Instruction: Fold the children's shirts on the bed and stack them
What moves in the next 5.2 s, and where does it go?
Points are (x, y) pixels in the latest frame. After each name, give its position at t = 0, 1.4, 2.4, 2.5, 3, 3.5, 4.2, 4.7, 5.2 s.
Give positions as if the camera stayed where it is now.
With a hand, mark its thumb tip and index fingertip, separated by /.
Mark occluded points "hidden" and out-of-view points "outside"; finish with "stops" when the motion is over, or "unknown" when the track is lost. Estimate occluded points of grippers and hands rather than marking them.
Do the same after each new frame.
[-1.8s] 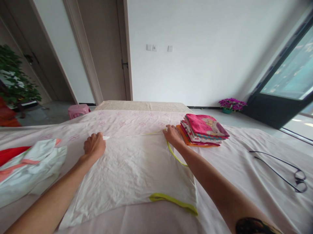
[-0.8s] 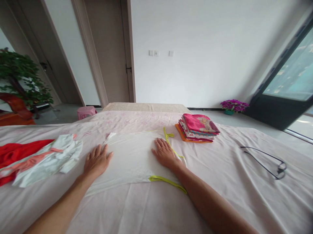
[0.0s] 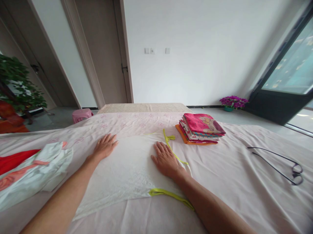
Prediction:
left hand: (117, 142)/(115, 136) (119, 174)/(114, 160) (110, 195)/(120, 181) (119, 201)/(128, 185) outside/(153, 202) outside/(151, 207) (141, 233)/(152, 211) (151, 222)/(167, 206) (177, 228)/(182, 203)
right hand: (153, 157)/(155, 146) (152, 161)/(154, 149) (204, 193)/(191, 190) (200, 194)/(190, 190) (185, 180)/(180, 177) (175, 178)/(168, 174) (178, 174)/(171, 164) (175, 161)/(174, 161) (176, 160)/(177, 161)

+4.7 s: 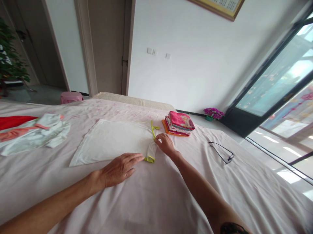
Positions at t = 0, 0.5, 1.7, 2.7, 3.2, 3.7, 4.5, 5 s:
white children's shirt with lime trim and colorful print: (120, 140) (120, 140) (120, 141) (120, 140) (120, 140) (121, 140) (122, 135) (123, 133)
left hand: (134, 168)/(146, 158) (150, 174)/(156, 162) (148, 157)/(150, 159) (152, 164)/(155, 163) (119, 161)/(134, 158) (77, 164)/(84, 164) (93, 134)/(94, 134) (111, 141)/(117, 136)
right hand: (156, 141)/(156, 141) (157, 141)/(158, 142) (162, 141)/(161, 143) (158, 141)/(159, 141) (158, 144)/(158, 145) (155, 161)/(155, 163) (154, 138)/(154, 140) (146, 140)/(144, 136)

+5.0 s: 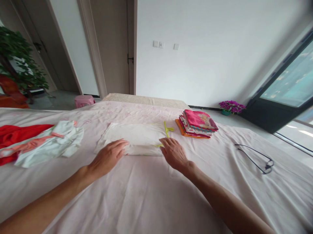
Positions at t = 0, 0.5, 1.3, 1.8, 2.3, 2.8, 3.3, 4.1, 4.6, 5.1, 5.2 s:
white children's shirt with lime trim and colorful print: (135, 140) (137, 140) (134, 149) stops
left hand: (124, 150)/(129, 144) (111, 153)/(113, 143) (93, 165)/(99, 168) (100, 152)/(100, 153) (121, 162)/(123, 149) (128, 148)/(126, 139) (134, 146)/(133, 138) (134, 146)/(133, 138) (127, 139)/(129, 136) (114, 131)/(117, 129) (114, 131)/(116, 131)
right hand: (161, 148)/(159, 142) (162, 160)/(158, 146) (175, 163)/(167, 163) (162, 155)/(161, 150) (156, 164)/(152, 150) (167, 130)/(165, 130) (162, 126)/(161, 125) (161, 130)/(158, 129) stops

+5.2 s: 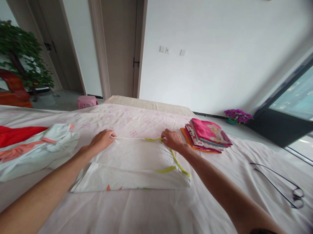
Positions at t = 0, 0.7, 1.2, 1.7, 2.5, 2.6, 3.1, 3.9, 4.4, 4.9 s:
white children's shirt with lime trim and colorful print: (135, 162) (136, 168) stops
left hand: (112, 139)/(115, 138) (98, 160)/(102, 159) (94, 163)/(97, 156) (93, 166)/(92, 162) (92, 172)/(92, 163) (92, 173)/(92, 164) (85, 172)/(88, 165) (123, 163)/(123, 150) (95, 158)/(96, 148) (91, 160)/(83, 157)
right hand: (165, 140)/(162, 139) (173, 156)/(169, 156) (177, 161)/(173, 162) (177, 171)/(176, 168) (177, 170)/(175, 169) (177, 170)/(176, 169) (177, 165)/(173, 162) (155, 166)/(155, 153) (158, 165)/(157, 153) (158, 166)/(156, 155)

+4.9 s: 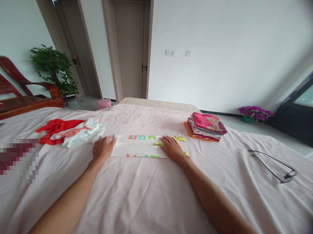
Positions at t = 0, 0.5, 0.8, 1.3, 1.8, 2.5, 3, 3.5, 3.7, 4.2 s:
white children's shirt with lime trim and colorful print: (145, 146) (146, 147) (145, 147) (145, 147) (151, 146) (163, 147) (162, 148) stops
left hand: (116, 139)/(110, 139) (118, 142)/(110, 140) (118, 141)/(111, 143) (119, 142)/(114, 143) (131, 134)/(130, 133) (156, 139)/(155, 140) (160, 151)/(160, 140) (151, 142)/(151, 136) (151, 143)/(147, 136) (146, 144)/(144, 141)
right hand: (162, 146)/(161, 139) (162, 146)/(160, 139) (162, 146)/(161, 139) (162, 146)/(161, 139) (172, 137)/(170, 131) (176, 140)/(172, 135) (170, 141)/(166, 136) (156, 150)/(156, 139) (156, 153)/(156, 141) (156, 153)/(156, 142)

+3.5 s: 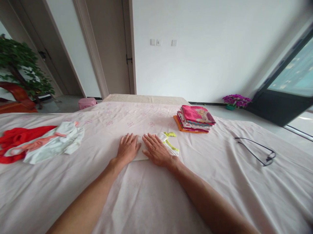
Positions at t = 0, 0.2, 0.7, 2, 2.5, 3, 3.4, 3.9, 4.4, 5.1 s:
white children's shirt with lime trim and colorful print: (147, 147) (147, 147) (149, 148) (165, 145) (166, 144) (164, 146) stops
left hand: (139, 143)/(138, 136) (139, 143)/(135, 135) (132, 146)/(130, 142) (165, 135)/(161, 129) (163, 142)/(161, 133) (166, 148)/(164, 138) (137, 148)/(139, 138) (130, 148)/(133, 141) stops
right hand: (144, 151)/(143, 139) (144, 154)/(144, 141) (144, 154)/(144, 142) (165, 129)/(161, 135) (169, 138)/(166, 137) (165, 135)/(161, 132) (161, 140)/(162, 132) (158, 143)/(156, 139) (158, 159)/(156, 159) (161, 149)/(158, 141)

